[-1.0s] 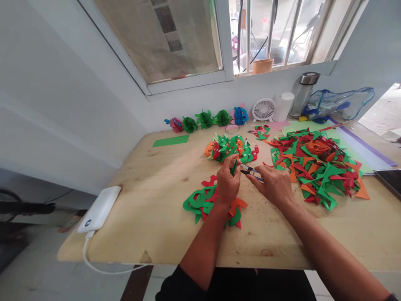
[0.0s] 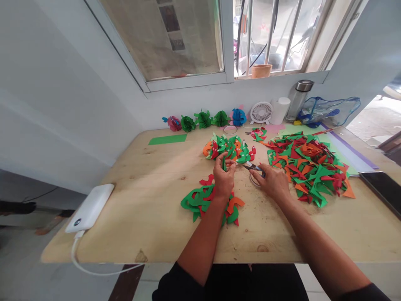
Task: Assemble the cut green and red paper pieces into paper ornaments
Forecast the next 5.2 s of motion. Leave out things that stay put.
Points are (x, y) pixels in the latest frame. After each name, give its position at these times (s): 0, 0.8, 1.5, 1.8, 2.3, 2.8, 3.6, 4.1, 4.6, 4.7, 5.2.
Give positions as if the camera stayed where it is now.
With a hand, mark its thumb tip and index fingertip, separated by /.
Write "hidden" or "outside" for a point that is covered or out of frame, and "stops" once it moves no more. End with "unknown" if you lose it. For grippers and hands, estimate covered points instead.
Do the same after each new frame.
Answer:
green paper cutout: (225, 164) (226, 165) (231, 166) (235, 167) (235, 168) (247, 173) (250, 173) (250, 173) (252, 172) (252, 173) (247, 179)
left hand: (234, 164)/(228, 154) (239, 166)/(232, 156) (245, 166)/(238, 155) (246, 167)/(241, 156) (246, 170)/(242, 157) (250, 174)/(245, 156) (254, 177)/(249, 155) (255, 176)/(249, 156) (249, 173)/(247, 156) (249, 173)/(246, 156) (250, 171)/(241, 154)
right hand: (252, 171)/(258, 171) (259, 178)/(266, 178) (251, 169)/(250, 170) (251, 169)/(253, 173) (252, 172)/(253, 175) (251, 172)/(254, 164) (256, 170)/(259, 161) (256, 169)/(259, 160) (255, 171)/(259, 161) (255, 172)/(258, 161) (252, 173)/(255, 163)

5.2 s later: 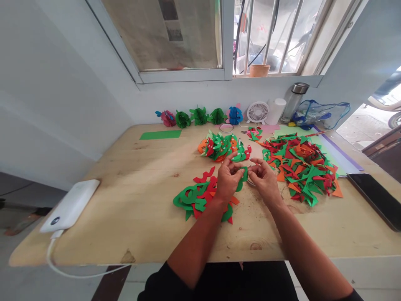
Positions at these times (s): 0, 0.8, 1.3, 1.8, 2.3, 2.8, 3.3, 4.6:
left hand: (245, 170)/(237, 153) (242, 171)/(239, 152) (242, 172)/(240, 152) (241, 172)/(237, 153) (241, 172)/(237, 154) (243, 172)/(237, 153) (252, 174)/(243, 156) (255, 175)/(249, 159)
right hand: (248, 171)/(251, 162) (247, 172)/(246, 174) (248, 173)/(246, 174) (247, 173)/(244, 174) (248, 173)/(245, 173) (247, 172)/(247, 176) (254, 168)/(254, 174) (258, 164)/(259, 168)

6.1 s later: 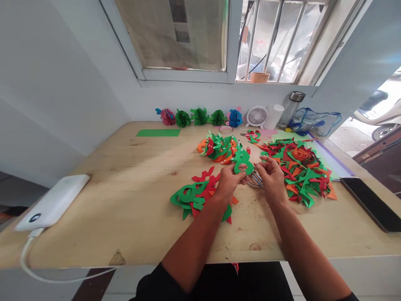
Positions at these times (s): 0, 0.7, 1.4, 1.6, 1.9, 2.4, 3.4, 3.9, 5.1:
left hand: (252, 171)/(249, 168) (249, 168)/(245, 162) (246, 173)/(247, 162) stops
right hand: (257, 166)/(260, 159) (248, 171)/(247, 173) (248, 172)/(247, 175) (249, 172)/(247, 175) (249, 172)/(247, 175) (253, 168)/(251, 171) (250, 170)/(249, 174) stops

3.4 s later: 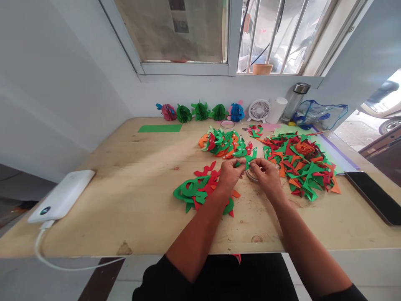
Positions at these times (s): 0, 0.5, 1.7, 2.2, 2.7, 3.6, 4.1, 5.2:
green paper cutout: (248, 158) (248, 160) (248, 163) (248, 162) (248, 162) (250, 161) (253, 164) (253, 165)
left hand: (249, 167)/(250, 165) (249, 168)/(251, 166) (247, 168)/(250, 166) (248, 167)/(250, 167) (249, 166)/(249, 166) (256, 164)/(248, 173) (248, 158)/(254, 156) (257, 168)/(251, 174)
right hand: (252, 164)/(251, 169) (252, 166)/(251, 171) (251, 166)/(252, 171) (251, 166)/(251, 170) (252, 167)/(251, 171) (259, 160)/(259, 160) (259, 160)/(258, 166) (258, 160)/(256, 165)

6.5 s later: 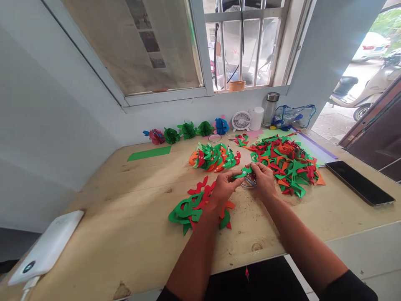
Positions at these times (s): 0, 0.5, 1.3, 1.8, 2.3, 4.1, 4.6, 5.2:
green paper cutout: (244, 172) (244, 173) (244, 172) (238, 169) (220, 155) hidden hidden hidden
green paper cutout: (184, 210) (184, 210) (184, 210) (184, 210) (184, 210) (184, 210) (184, 210) (198, 192)
left hand: (246, 179)/(245, 172) (245, 182)/(244, 173) (240, 173)/(239, 174) (239, 170)/(240, 173) (224, 156)/(224, 156) (187, 202)/(189, 196) (174, 209)/(172, 204) (202, 196)/(201, 190)

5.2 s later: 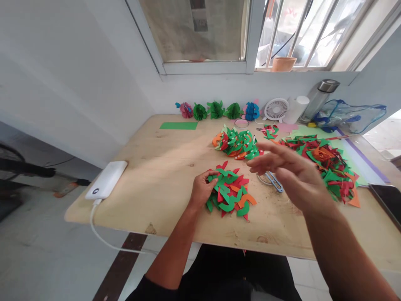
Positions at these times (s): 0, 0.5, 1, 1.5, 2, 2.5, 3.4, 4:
green paper cutout: (219, 178) (229, 175) (236, 171) (249, 176) (249, 170) (257, 166) (255, 159) (267, 167)
left hand: (220, 180)/(220, 174) (225, 177)/(225, 172) (239, 180)/(239, 168) (249, 187)/(250, 183) (248, 178)/(252, 164) (253, 173)/(253, 166) (254, 162)/(251, 158) (262, 175)/(265, 174)
right hand: (279, 173)/(258, 146) (240, 177)/(237, 172) (246, 171)/(243, 171) (254, 168)/(252, 170) (253, 163)/(252, 168) (254, 166)/(257, 171) (274, 163)/(271, 164) (270, 167)/(267, 166)

